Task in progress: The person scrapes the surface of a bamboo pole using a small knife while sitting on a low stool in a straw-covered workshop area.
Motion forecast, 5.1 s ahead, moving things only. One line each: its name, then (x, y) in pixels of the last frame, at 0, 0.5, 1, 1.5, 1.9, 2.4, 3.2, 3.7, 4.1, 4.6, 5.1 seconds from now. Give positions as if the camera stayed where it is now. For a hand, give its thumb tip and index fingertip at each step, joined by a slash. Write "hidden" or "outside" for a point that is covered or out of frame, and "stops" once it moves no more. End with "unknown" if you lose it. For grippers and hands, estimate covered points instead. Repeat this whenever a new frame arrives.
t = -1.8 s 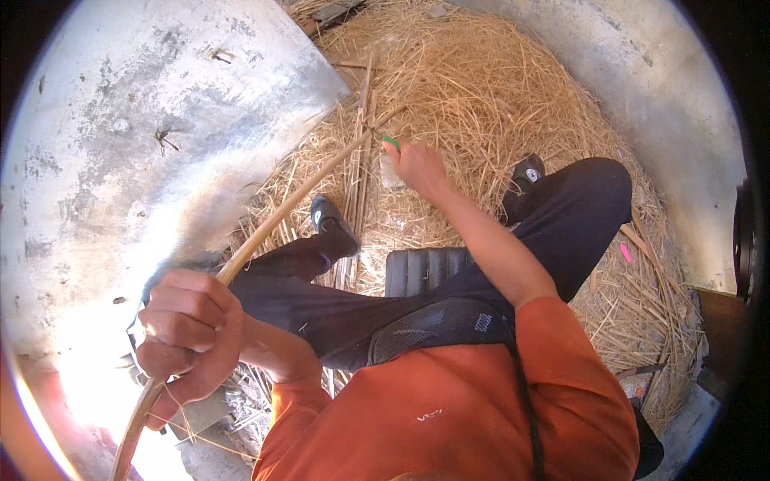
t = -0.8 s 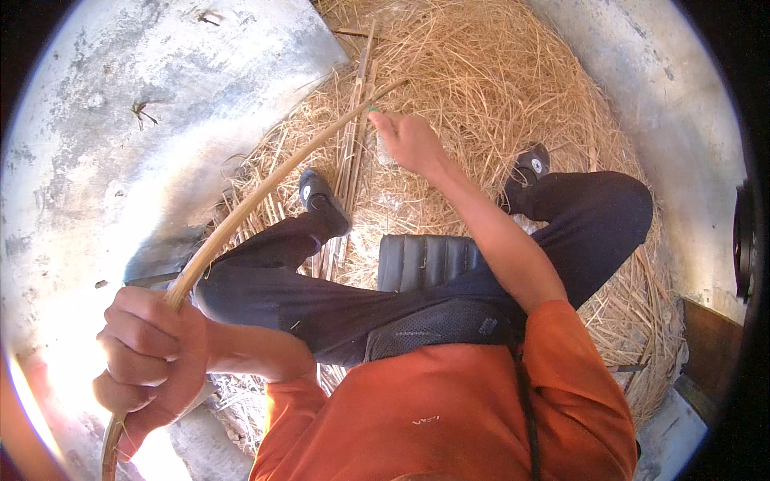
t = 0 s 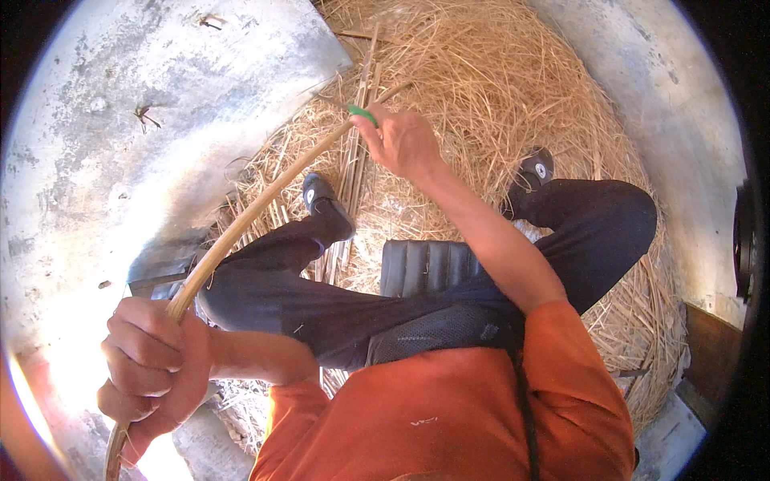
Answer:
long split bamboo strip: (235, 231) (236, 208) (237, 202) (231, 209) (230, 214) (218, 231) (222, 290) (226, 263) (248, 240) (241, 226) (266, 215)
small green-handled knife: (359, 112) (439, 100) (392, 108) (400, 99) (383, 86) (336, 112) (316, 220) (368, 164) (394, 126) (381, 116) (482, 122)
left hand: (133, 458)/(152, 392) (109, 438)/(133, 376) (90, 408)/(128, 352) (100, 424)/(126, 358) (98, 424)/(131, 378) (122, 432)/(146, 380) (159, 446)/(172, 386) (151, 459)/(177, 393) (146, 456)/(170, 399) (128, 434)/(158, 385) (131, 438)/(155, 400)
right hand: (380, 111)/(395, 117) (438, 111)/(438, 120) (392, 111)/(409, 133) (402, 102)/(414, 131) (391, 95)/(399, 112) (345, 125)/(357, 141) (319, 236)/(355, 239) (374, 170)/(394, 191) (393, 134)/(414, 158) (383, 121)/(396, 142) (485, 119)/(492, 139)

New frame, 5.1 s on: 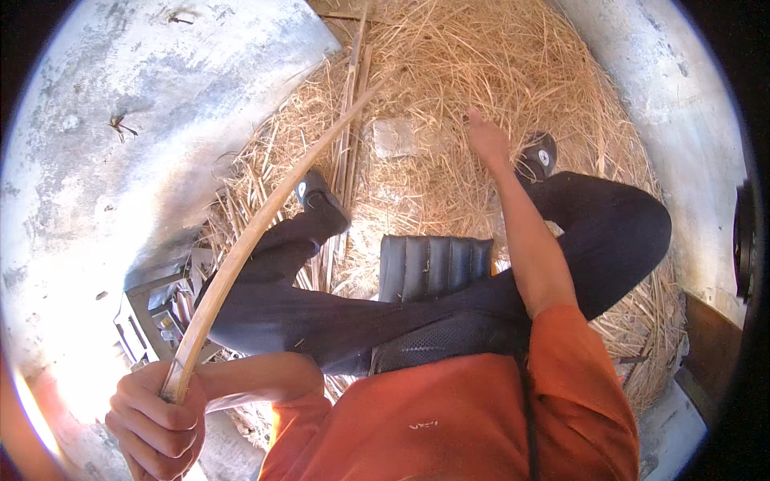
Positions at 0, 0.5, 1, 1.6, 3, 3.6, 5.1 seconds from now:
long split bamboo strip: (241, 253) (183, 291) (169, 338) (172, 349) (175, 336) (152, 341) (183, 279)
small green-handled knife: (472, 109) (247, 242) (277, 222) (256, 251) (256, 207) (443, 145) (349, 116)
left hand: outside/(167, 458) outside/(133, 424) (131, 476)/(144, 417) outside/(146, 440) unknown
right hand: (475, 107)/(483, 126) (264, 259)/(294, 264) (280, 240)/(309, 233) (271, 273)/(301, 272) (262, 247)/(311, 243) (445, 169)/(441, 171) (352, 124)/(376, 124)

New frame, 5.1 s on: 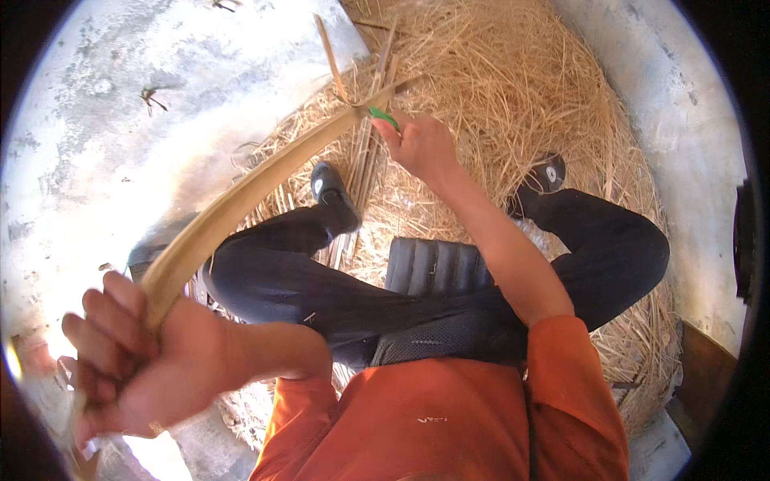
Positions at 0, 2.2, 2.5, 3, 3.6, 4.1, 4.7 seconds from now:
long split bamboo strip: (219, 221) (222, 195) (227, 200) (197, 189) (214, 176) (236, 185) (212, 241)
small green-handled knife: (378, 114) (375, 111) (410, 101) (394, 70) (465, 97) (471, 125) (278, 197)
right hand: (381, 121)/(401, 125) (382, 119)/(398, 139) (407, 107)/(428, 121) (395, 77)/(403, 107) (465, 109)/(471, 119) (476, 127)/(482, 134) (289, 215)/(317, 213)

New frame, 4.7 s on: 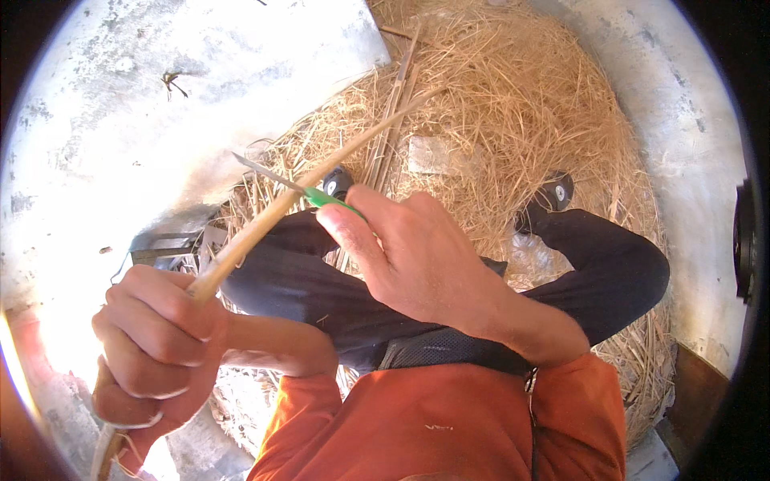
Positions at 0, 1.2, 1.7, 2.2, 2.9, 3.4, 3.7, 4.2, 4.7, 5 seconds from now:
long split bamboo strip: (250, 237) (286, 250) (270, 240) (236, 260) (243, 234) (268, 203) (259, 206) (274, 224) (257, 199) (265, 200)
small green-handled knife: (316, 197) (441, 163) (372, 167) (401, 179) (514, 162) (379, 126) (426, 125) (401, 119) (506, 144) (403, 113)
left hand: (129, 465)/(158, 392) (148, 475)/(182, 394) (124, 457)/(167, 377) (113, 439)/(152, 356) (105, 427)/(143, 348) (93, 445)/(134, 366) (97, 452)/(132, 374) (120, 480)/(155, 390) (77, 420)/(125, 337) (88, 454)/(124, 362)
right hand: (330, 217)/(352, 216) (435, 171)/(444, 187) (378, 178)/(396, 187) (400, 187)/(408, 191) (501, 165)/(501, 164) (383, 136)/(398, 157) (423, 133)/(436, 140) (407, 134)/(419, 145) (503, 151)/(503, 150) (408, 123)/(417, 137)

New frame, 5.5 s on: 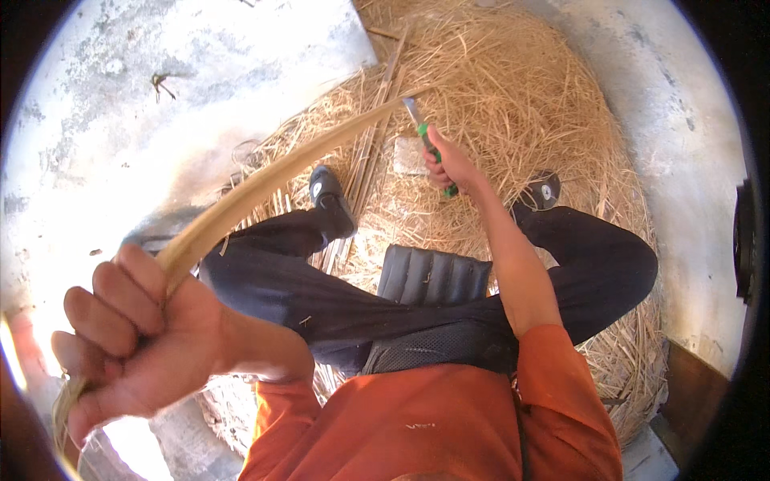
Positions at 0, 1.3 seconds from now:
long split bamboo strip: (229, 212) (255, 194)
small green-handled knife: (425, 132) (403, 104)
right hand: (435, 127)/(437, 160) (400, 115)/(416, 127)

